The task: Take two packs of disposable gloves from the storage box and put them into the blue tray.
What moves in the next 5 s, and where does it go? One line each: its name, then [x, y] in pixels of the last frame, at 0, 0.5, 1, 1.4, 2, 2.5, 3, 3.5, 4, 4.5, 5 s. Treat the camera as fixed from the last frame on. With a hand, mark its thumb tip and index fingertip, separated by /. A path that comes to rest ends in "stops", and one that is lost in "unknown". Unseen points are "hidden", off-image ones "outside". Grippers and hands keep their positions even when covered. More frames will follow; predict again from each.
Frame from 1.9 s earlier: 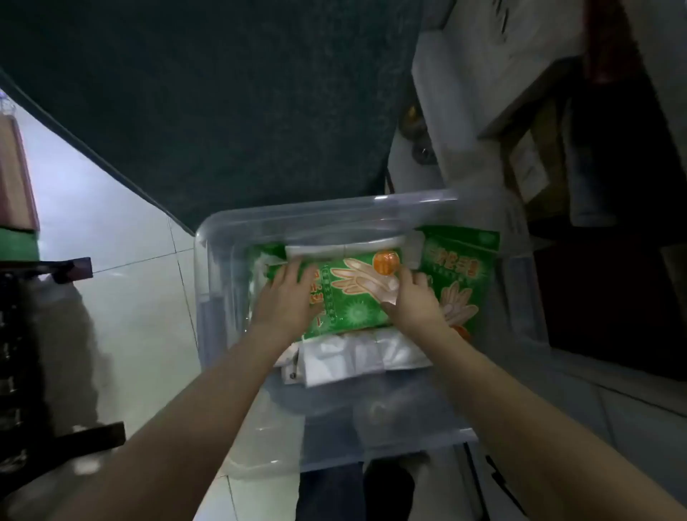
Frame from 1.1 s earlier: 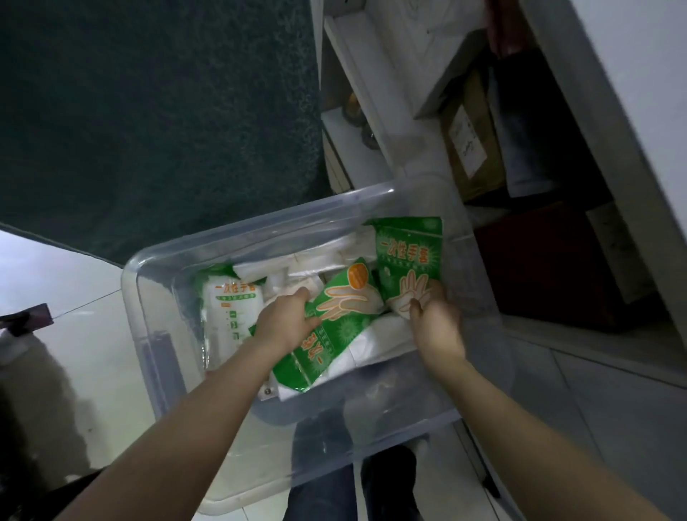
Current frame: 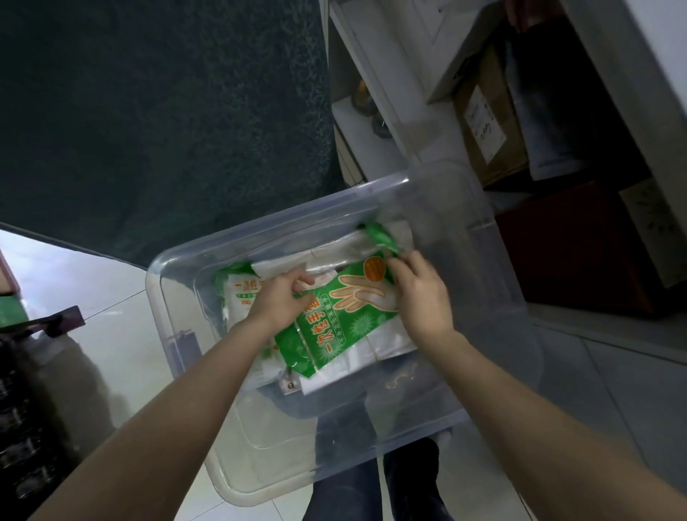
green glove pack with hand picture: [338, 315] [333, 293] [337, 305] [350, 310] [379, 283] [418, 340] [547, 496] hidden hidden hidden outside
white and green glove pack: [386, 245] [347, 341] [333, 349] [340, 351] [353, 303] [372, 313] [533, 409] hidden hidden hidden outside
white and green glove pack: [243, 306] [243, 306] [243, 306] [245, 314] [265, 320] [275, 357] [443, 520] hidden hidden hidden outside
left hand: [313, 296]/[315, 283] [320, 312]/[314, 285] [308, 329]/[319, 300] [266, 315]/[251, 294] [266, 345]/[257, 304] [267, 390]/[258, 341] outside/[401, 489] unknown
right hand: [397, 283]/[389, 263] [339, 400]/[340, 402] [355, 336]/[330, 279] [354, 335]/[348, 305] [368, 309]/[388, 295] [382, 327]/[405, 311] [515, 431]/[500, 408] unknown

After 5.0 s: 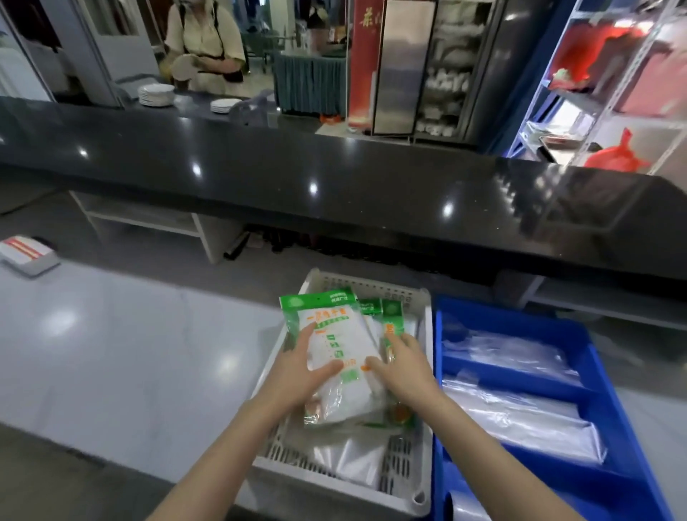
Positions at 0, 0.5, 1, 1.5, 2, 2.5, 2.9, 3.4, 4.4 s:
green glove pack with hand picture: [386, 349] [377, 365] [377, 365] [377, 365] [377, 365] [377, 365] [377, 365] [377, 365] [365, 358]
white and green glove pack: [367, 338] [363, 323] [472, 351] outside outside [661, 326] [592, 314] [534, 331] [548, 312]
white and green glove pack: [334, 356] [333, 336] [473, 365] outside outside [665, 325] [602, 317] [541, 336] [556, 333]
loose clear plastic gloves: [513, 356] [513, 356] [513, 356] [521, 357] [529, 358] [523, 371] [531, 374] [518, 375] [458, 388]
left hand: [342, 361]/[316, 319] [352, 365]/[330, 310] [454, 376]/[406, 310] [540, 373]/[532, 333] [543, 373]/[513, 334] [542, 384]/[514, 361] [504, 364]/[537, 351] [500, 365]/[529, 346] [421, 381]/[441, 350]
right hand: [365, 358]/[381, 336] [360, 343]/[369, 320] [446, 350]/[443, 300] [657, 364]/[637, 303] outside/[677, 287] [651, 325]/[639, 276] [576, 311]/[555, 270] [526, 333]/[497, 301] [400, 341]/[373, 319]

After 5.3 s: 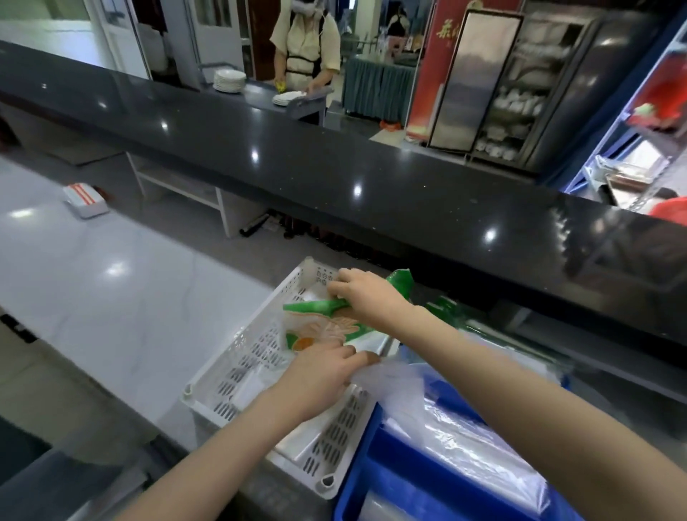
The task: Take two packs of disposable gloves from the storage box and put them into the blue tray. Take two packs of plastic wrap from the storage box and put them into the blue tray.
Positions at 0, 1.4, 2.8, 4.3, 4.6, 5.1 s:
green glove pack with hand picture: [338, 317] [492, 356] [486, 363] [490, 367] [490, 367] hidden
loose clear plastic gloves: [389, 385] [494, 377] [482, 389] [448, 364] [448, 364] hidden
left hand: [349, 369]/[377, 349] [466, 367]/[488, 347] [456, 376]/[457, 377] [413, 365]/[422, 354] [292, 376]/[302, 365] outside
right hand: [339, 307]/[334, 297] [496, 399]/[501, 360] [513, 405]/[515, 409] [475, 398]/[471, 381] [345, 385]/[337, 368] outside

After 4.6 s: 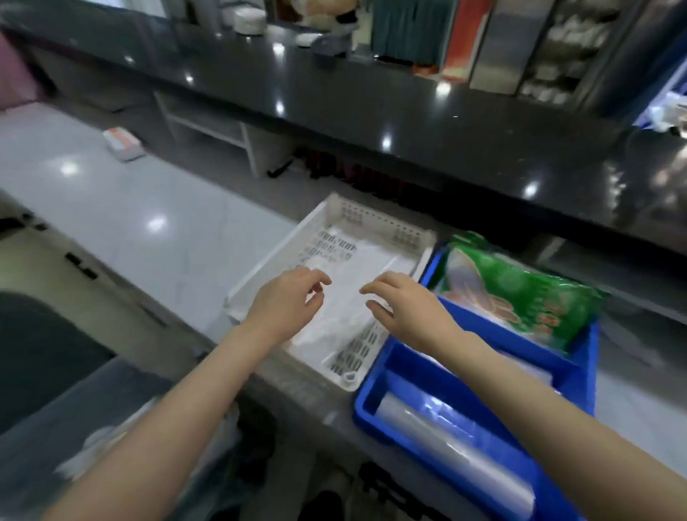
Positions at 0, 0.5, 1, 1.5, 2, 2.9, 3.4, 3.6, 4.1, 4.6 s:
banded white plastic wrap bundle: hidden [141, 419] [141, 419] [126, 429] [114, 429] [145, 466] [145, 466] [145, 466] [145, 466] [144, 473]
banded white plastic wrap bundle: hidden hidden hidden hidden [79, 411] [79, 411] [100, 411] [92, 411] [77, 446] [95, 450]
left hand: [319, 291]/[328, 282] [16, 488]/[32, 470] [47, 497]/[53, 483] [85, 461]/[90, 444] [70, 474]/[81, 451] [107, 443]/[110, 435] [123, 433]/[129, 424] [104, 432]/[110, 428] [98, 471]/[97, 462] [117, 487]/[111, 461]
right hand: [368, 299]/[361, 286] [138, 401]/[138, 397] [112, 435]/[108, 425] [138, 420]/[127, 411] [138, 416]/[131, 415] [165, 418]/[164, 407] [162, 411]/[155, 404] [164, 410]/[152, 408] [141, 440]/[149, 438] [158, 466]/[156, 438]

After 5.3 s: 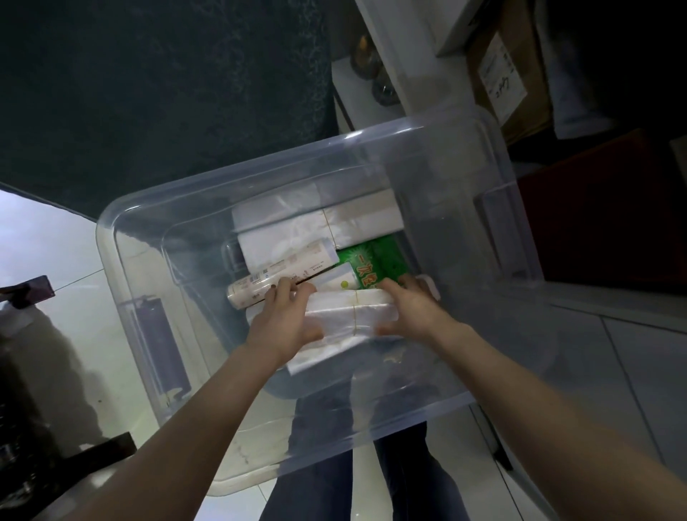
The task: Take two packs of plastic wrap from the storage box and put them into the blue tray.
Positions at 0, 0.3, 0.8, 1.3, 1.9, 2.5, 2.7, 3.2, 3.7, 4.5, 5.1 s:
banded white plastic wrap bundle: [352, 320] [350, 324] [403, 315] hidden hidden hidden hidden hidden hidden outside outside
banded white plastic wrap bundle: [352, 305] [354, 313] [444, 321] hidden hidden hidden hidden hidden hidden hidden hidden
left hand: [323, 330]/[313, 286] [304, 336]/[311, 302] [327, 319]/[330, 269] unknown
right hand: [376, 330]/[377, 289] [382, 323]/[382, 296] [456, 326]/[468, 293] unknown

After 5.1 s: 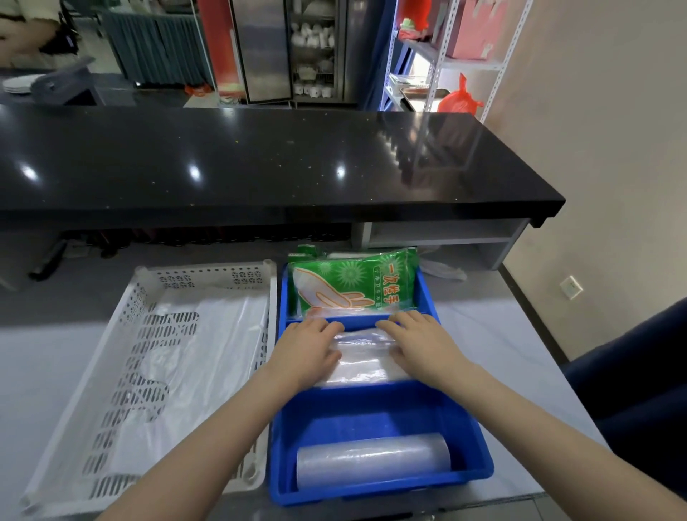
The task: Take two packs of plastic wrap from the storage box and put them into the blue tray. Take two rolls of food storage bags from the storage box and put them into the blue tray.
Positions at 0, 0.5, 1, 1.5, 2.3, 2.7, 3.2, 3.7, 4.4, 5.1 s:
banded white plastic wrap bundle: [363, 342] [355, 355] [355, 355] hidden hidden hidden hidden hidden hidden hidden
shiny clear plastic wrap pack: [361, 357] [352, 364] [344, 398] hidden hidden hidden hidden hidden hidden hidden
labelled roll of food bags: outside outside outside outside outside outside outside outside outside [168, 480]
left hand: [337, 348]/[341, 324] [324, 367]/[329, 350] outside outside outside outside outside outside outside outside
right hand: [395, 345]/[379, 322] [379, 363]/[366, 344] outside outside outside outside outside outside outside [260, 437]/[254, 377]

